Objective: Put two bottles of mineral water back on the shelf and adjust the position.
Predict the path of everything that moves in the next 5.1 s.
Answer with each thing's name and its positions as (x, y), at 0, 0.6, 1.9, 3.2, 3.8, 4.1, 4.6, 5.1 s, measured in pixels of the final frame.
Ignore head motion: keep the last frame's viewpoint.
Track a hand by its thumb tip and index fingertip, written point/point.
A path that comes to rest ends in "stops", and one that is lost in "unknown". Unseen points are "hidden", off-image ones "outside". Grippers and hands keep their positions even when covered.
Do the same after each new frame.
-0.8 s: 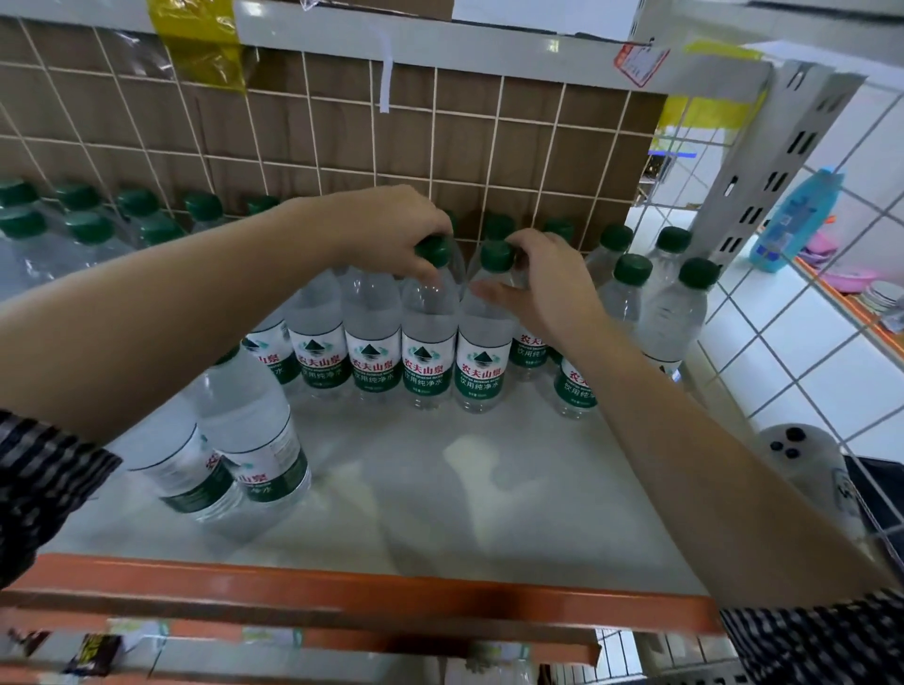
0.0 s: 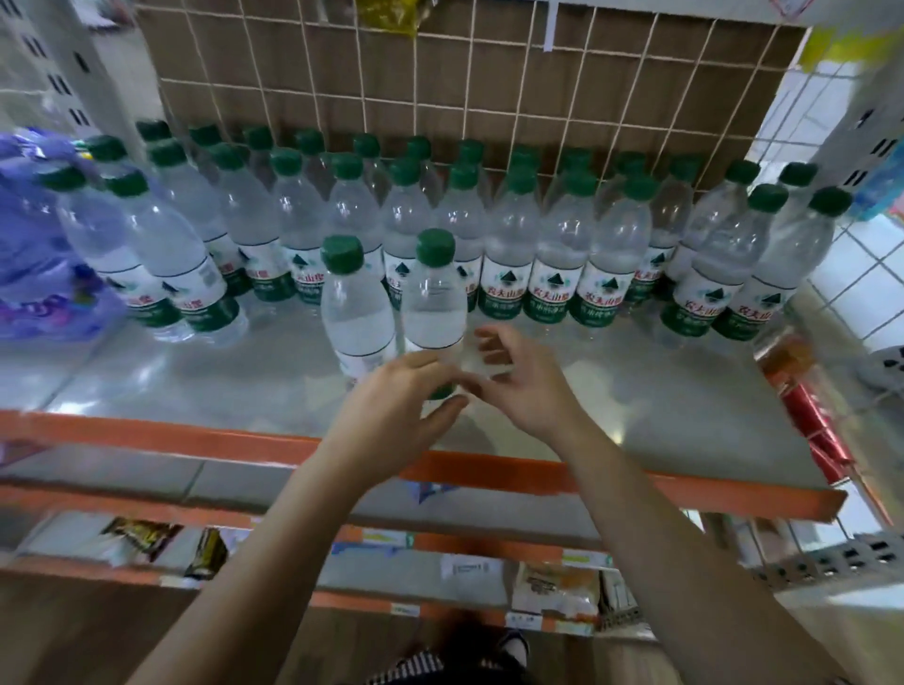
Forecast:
green-capped mineral water bottle: (357, 318) (382, 317) (531, 308) (253, 270) (247, 261) (256, 262) (247, 261) (248, 260)
green-capped mineral water bottle: (434, 311) (511, 311) (664, 260) hidden hidden hidden hidden hidden
left hand: (462, 397)/(469, 379) (415, 393)/(375, 350) (548, 386)/(504, 337) (301, 341)/(247, 308) (283, 335)/(241, 311) (290, 335)/(252, 319) (290, 332)/(235, 326) (226, 376)/(220, 374)
right hand: (455, 380)/(469, 333) (468, 379)/(514, 329) (638, 324)/(662, 318) (325, 385)/(327, 366) (319, 383)/(329, 371) (319, 380)/(329, 370) (315, 379)/(323, 363) (258, 340)/(282, 313)

